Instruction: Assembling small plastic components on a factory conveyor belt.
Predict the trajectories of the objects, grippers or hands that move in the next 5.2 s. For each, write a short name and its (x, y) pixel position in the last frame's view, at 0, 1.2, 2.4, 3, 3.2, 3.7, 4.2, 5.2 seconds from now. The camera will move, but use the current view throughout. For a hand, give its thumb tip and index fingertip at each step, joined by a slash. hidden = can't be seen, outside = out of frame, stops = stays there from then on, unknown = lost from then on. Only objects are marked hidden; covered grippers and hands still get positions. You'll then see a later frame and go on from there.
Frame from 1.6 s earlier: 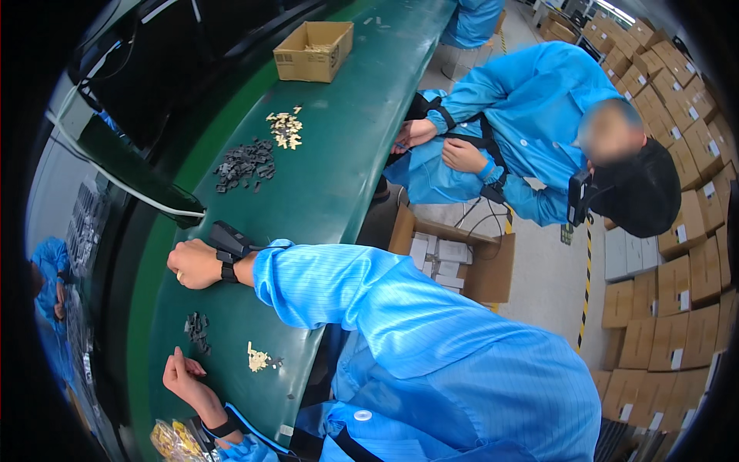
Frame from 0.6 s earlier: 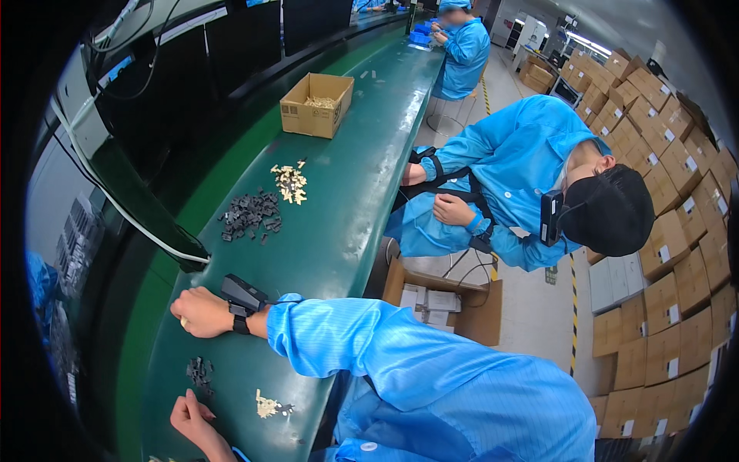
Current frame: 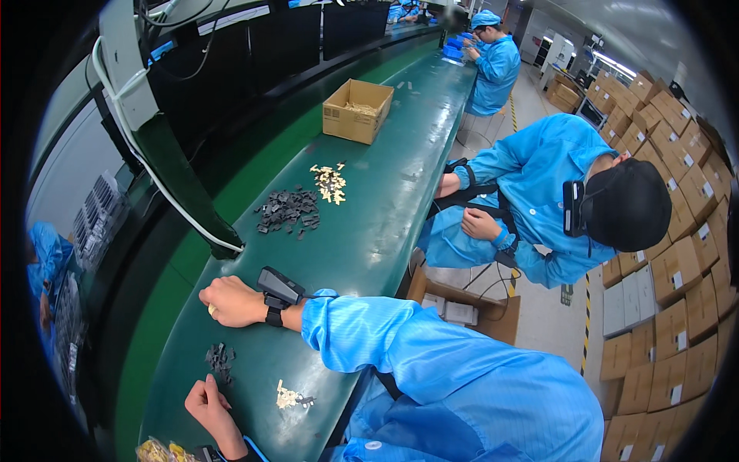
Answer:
left hand: (206, 375)/(217, 401) (217, 376)/(225, 391) (224, 382)/(218, 374) (232, 374)/(222, 364) (235, 374)/(226, 370) (220, 366)/(214, 364) (211, 361)/(205, 354) (238, 372)/(228, 364)
right hand: (219, 308)/(215, 306) (218, 329)/(217, 325) (226, 342)/(224, 341) (230, 340)/(226, 339) (230, 342)/(229, 341) (232, 338)/(226, 337) (231, 328)/(229, 328) (235, 331)/(230, 331)

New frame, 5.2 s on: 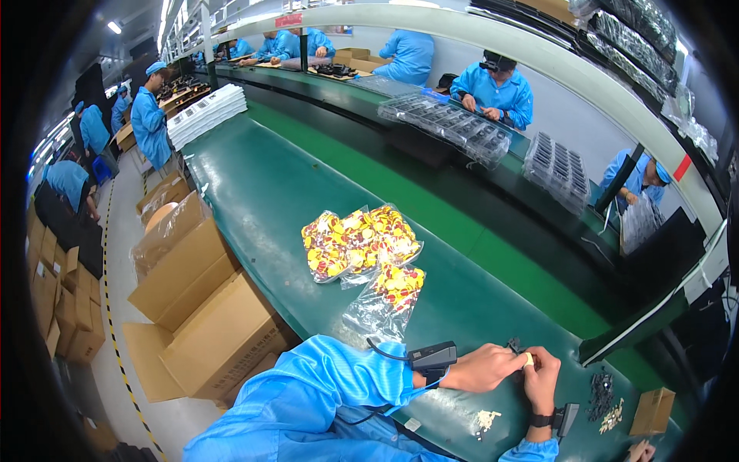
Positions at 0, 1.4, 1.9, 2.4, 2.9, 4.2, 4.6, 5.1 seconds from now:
small dark gray plastic piece: hidden hidden hidden hidden hidden hidden (500, 356) (497, 380)
left hand: (504, 369)/(514, 364) (506, 335)/(506, 335) (502, 339)/(502, 339) (508, 346)/(508, 345) unknown
right hand: (527, 361)/(526, 357) (516, 352)/(514, 349) (516, 355)/(514, 353) (519, 354)/(518, 349) (519, 354)/(518, 350) (528, 353)/(528, 346) stops

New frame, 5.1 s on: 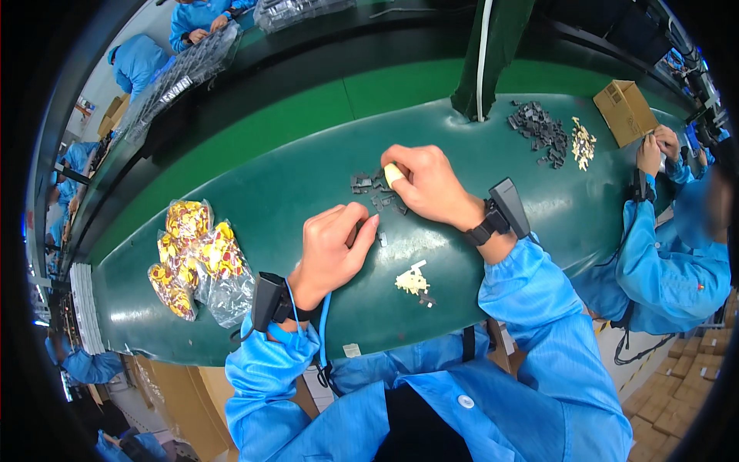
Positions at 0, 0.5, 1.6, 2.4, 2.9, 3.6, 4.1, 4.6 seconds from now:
left hand: (373, 220)/(364, 224) (404, 294)/(417, 272) (399, 288)/(406, 281) (404, 290)/(411, 284) (408, 281)/(413, 276) (400, 217)/(395, 216) (378, 189)/(371, 191) (387, 197)/(377, 200)
right hand: (396, 173)/(389, 165) (392, 174)/(388, 170) (387, 180)/(381, 173) (391, 185)/(385, 179) (406, 175)/(398, 167) (393, 181)/(390, 178) (371, 205)/(376, 179) (382, 201)/(386, 179)

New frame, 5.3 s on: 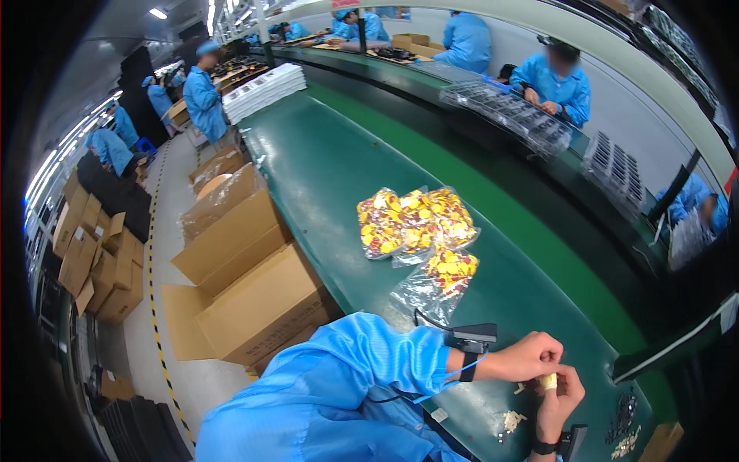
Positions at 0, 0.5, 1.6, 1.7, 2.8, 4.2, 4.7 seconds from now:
left hand: (559, 367)/(544, 368) (556, 371)/(548, 375) (505, 384)/(517, 378) (505, 384)/(518, 378) (503, 393)/(512, 389) (503, 398)/(517, 389) (502, 398)/(508, 392)
right hand: (548, 376)/(549, 371) (566, 376)/(566, 372) (567, 367)/(567, 361) (568, 368)/(567, 362) (552, 372)/(552, 365) stops

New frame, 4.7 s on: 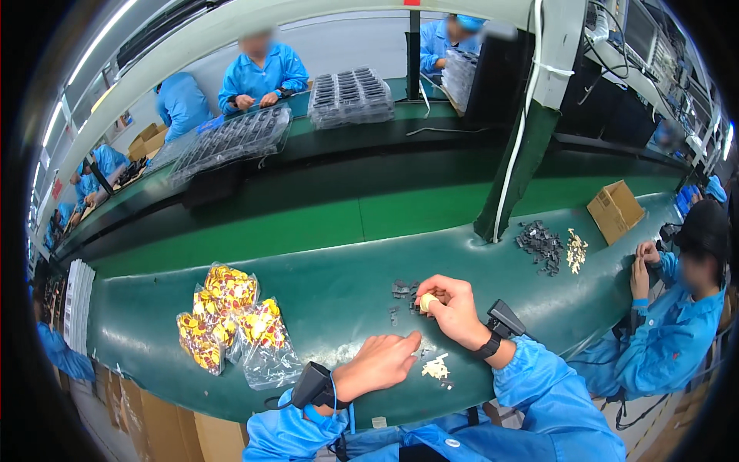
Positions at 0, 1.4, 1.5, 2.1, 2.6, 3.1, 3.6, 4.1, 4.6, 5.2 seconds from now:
left hand: (412, 357)/(412, 348) (419, 331)/(413, 331) (404, 320)/(399, 322) (405, 325)/(407, 315) (405, 325)/(405, 316) (402, 321)/(409, 309) (404, 318)/(412, 307) (397, 309)/(396, 304) (402, 319)/(404, 320) (403, 316)/(400, 314)
right hand: (425, 299)/(418, 296) (468, 265)/(460, 262) (455, 277)/(446, 276) (415, 328)/(404, 325) (412, 329)/(399, 320) (409, 332)/(401, 324) (410, 334)/(400, 330) (419, 307)/(414, 309) (415, 319)/(407, 315) (416, 319)/(407, 315)

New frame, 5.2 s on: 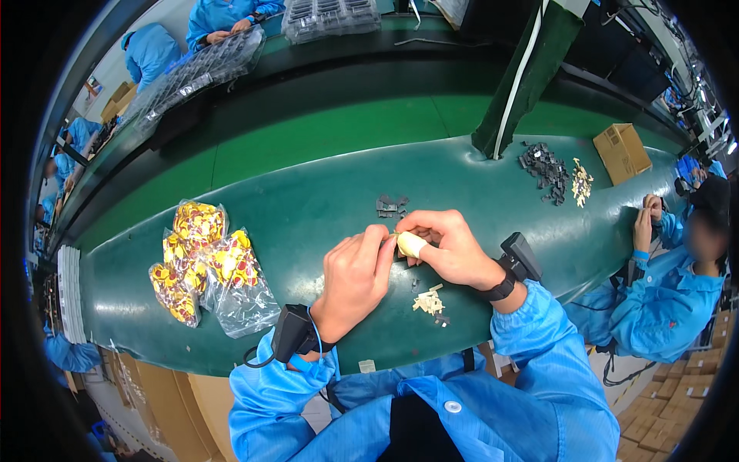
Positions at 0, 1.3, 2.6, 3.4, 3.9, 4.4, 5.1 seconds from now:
left hand: (391, 240)/(388, 238) (386, 242)/(391, 241) (348, 246)/(349, 240) (329, 242)/(334, 242) (322, 234)/(326, 238) (325, 244)/(326, 250) (354, 287)/(350, 285)
right hand: (407, 244)/(396, 239) (405, 248)/(396, 244) (365, 253)/(361, 246) (343, 259)/(351, 254) (344, 252)/(351, 249) (356, 219)/(356, 223) (378, 227)/(377, 227)

